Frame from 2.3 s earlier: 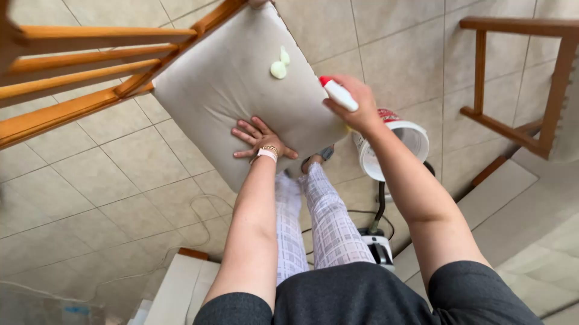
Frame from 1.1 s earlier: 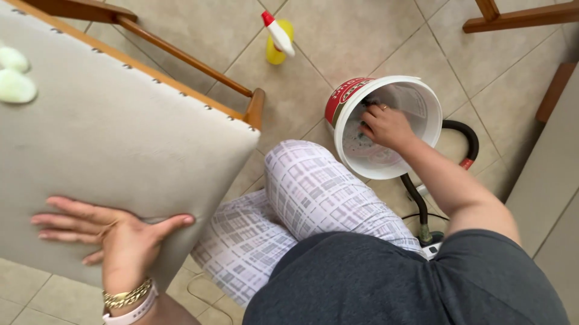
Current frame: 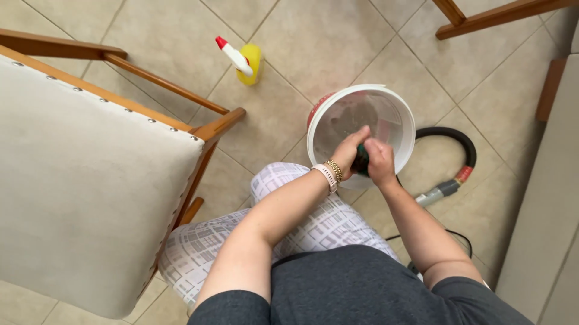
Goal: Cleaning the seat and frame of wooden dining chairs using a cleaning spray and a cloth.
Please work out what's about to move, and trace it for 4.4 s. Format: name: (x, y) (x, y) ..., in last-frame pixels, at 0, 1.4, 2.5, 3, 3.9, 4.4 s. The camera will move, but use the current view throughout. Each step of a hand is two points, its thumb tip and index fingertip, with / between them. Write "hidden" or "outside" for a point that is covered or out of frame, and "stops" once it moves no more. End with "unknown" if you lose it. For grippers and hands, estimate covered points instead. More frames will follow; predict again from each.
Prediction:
dark green cleaning cloth: (362, 159) (393, 150) (296, 179) (134, 197) outside outside
left hand: (365, 129)/(370, 134) (399, 152)/(392, 145) (304, 202)/(290, 160) (164, 167)/(122, 140) (125, 175)/(113, 171) (132, 176)/(117, 164)
right hand: (368, 141)/(363, 149) (399, 145)/(381, 140) (359, 141)/(350, 121) (177, 173)/(166, 137) outside outside

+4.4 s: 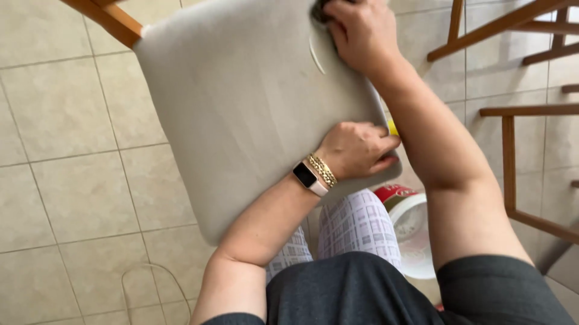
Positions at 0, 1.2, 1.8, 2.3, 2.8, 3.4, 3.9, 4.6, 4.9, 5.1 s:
dark green cleaning cloth: (324, 11) (335, 30) (340, 60) (328, 17) (353, 19) (313, 13) (327, 25) (337, 28) (343, 23) (338, 56)
right hand: (339, 34)/(335, 27) (345, 47)/(343, 46) (347, 65)/(342, 60) (334, 34)/(333, 29) (338, 7)/outside (317, 15)/(318, 10) (333, 31)/(332, 27) (339, 34)/(339, 32) (347, 33)/(344, 32) (342, 46)/(335, 45)

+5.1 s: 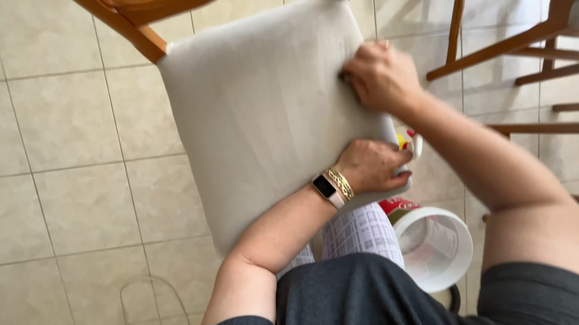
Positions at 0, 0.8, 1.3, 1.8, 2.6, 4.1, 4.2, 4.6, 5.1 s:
dark green cleaning cloth: (347, 75) (346, 38) (342, 32) (349, 60) (318, 36) (312, 24) (311, 24) (410, 176) (371, 100)
left hand: (406, 170)/(404, 154) (409, 171)/(404, 160) (409, 172)/(403, 162) (410, 177)/(402, 166) (408, 172)/(402, 161) (403, 210)/(390, 198) (404, 212)/(390, 201) (409, 207)/(393, 195) (311, 202)/(252, 147)
right hand: (352, 66)/(345, 65) (346, 44)/(343, 40) (348, 38)/(346, 35) (349, 67)/(348, 60) (323, 51)/(320, 44) unknown

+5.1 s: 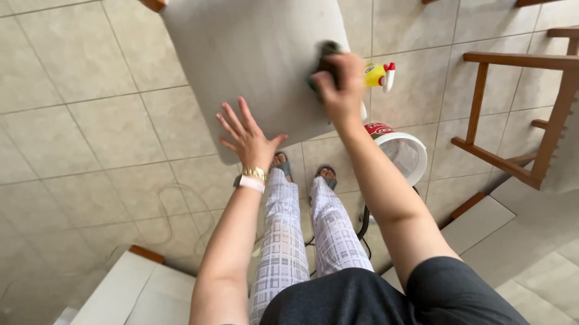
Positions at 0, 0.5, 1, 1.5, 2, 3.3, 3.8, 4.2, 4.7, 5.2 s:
dark green cleaning cloth: (326, 65) (312, 70) (332, 95) (329, 26) (336, 18) (348, 58) (366, 56) stops
left hand: (288, 136)/(242, 99) (298, 130)/(240, 93) (300, 134)/(242, 98) stops
right hand: (318, 79)/(331, 60) (291, 70)/(296, 56) (317, 106)/(314, 82) (316, 47)/(321, 18) (327, 43)/(333, 16) (333, 21)/(343, 9) (326, 23)/(343, 9) stops

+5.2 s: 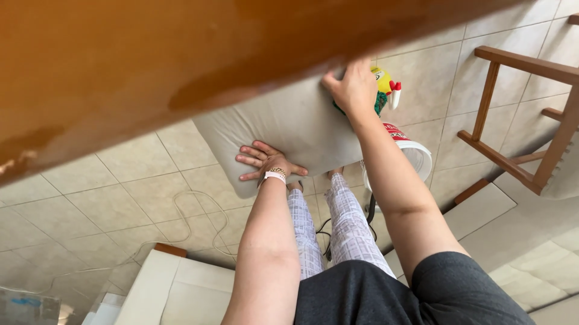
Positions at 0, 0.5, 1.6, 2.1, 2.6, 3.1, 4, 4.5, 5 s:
dark green cleaning cloth: (371, 101) (363, 126) (353, 87) (355, 99) (351, 114) (353, 138) (248, 77) (352, 161) (310, 149)
left hand: (308, 172)/(251, 143) (308, 171)/(250, 141) (308, 170)/(251, 139) (311, 170)/(253, 137) (310, 168)/(252, 137) (309, 171)/(252, 138) (306, 172)/(255, 136) (301, 172)/(251, 139) (270, 192)/(219, 175)
right hand: (331, 73)/(346, 58) (366, 114)/(377, 95) (330, 87)/(324, 74) (337, 89)/(334, 78) (315, 132)/(306, 116) (324, 158)/(313, 145) (260, 123)/(230, 113) (344, 175)/(338, 160) unknown

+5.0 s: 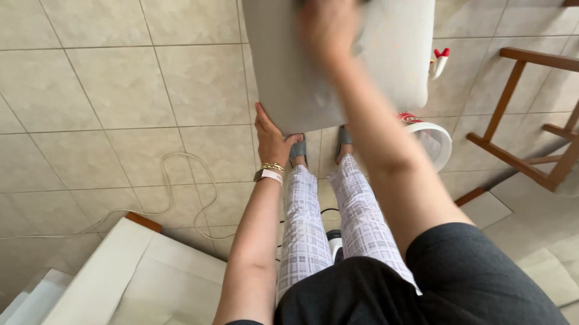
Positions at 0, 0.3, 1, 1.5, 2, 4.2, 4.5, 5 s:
dark green cleaning cloth: (366, 84) (340, 72) (401, 92) (400, 142) (371, 122) (526, 11) (464, 22) (454, 3)
wooden dining chair with light grey seat: (337, 45) (337, 45) (337, 45) (337, 45) (333, 4) outside stops
left hand: (302, 136)/(252, 103) (296, 134)/(251, 103) (292, 134)/(253, 104) (394, 11)/outside unknown

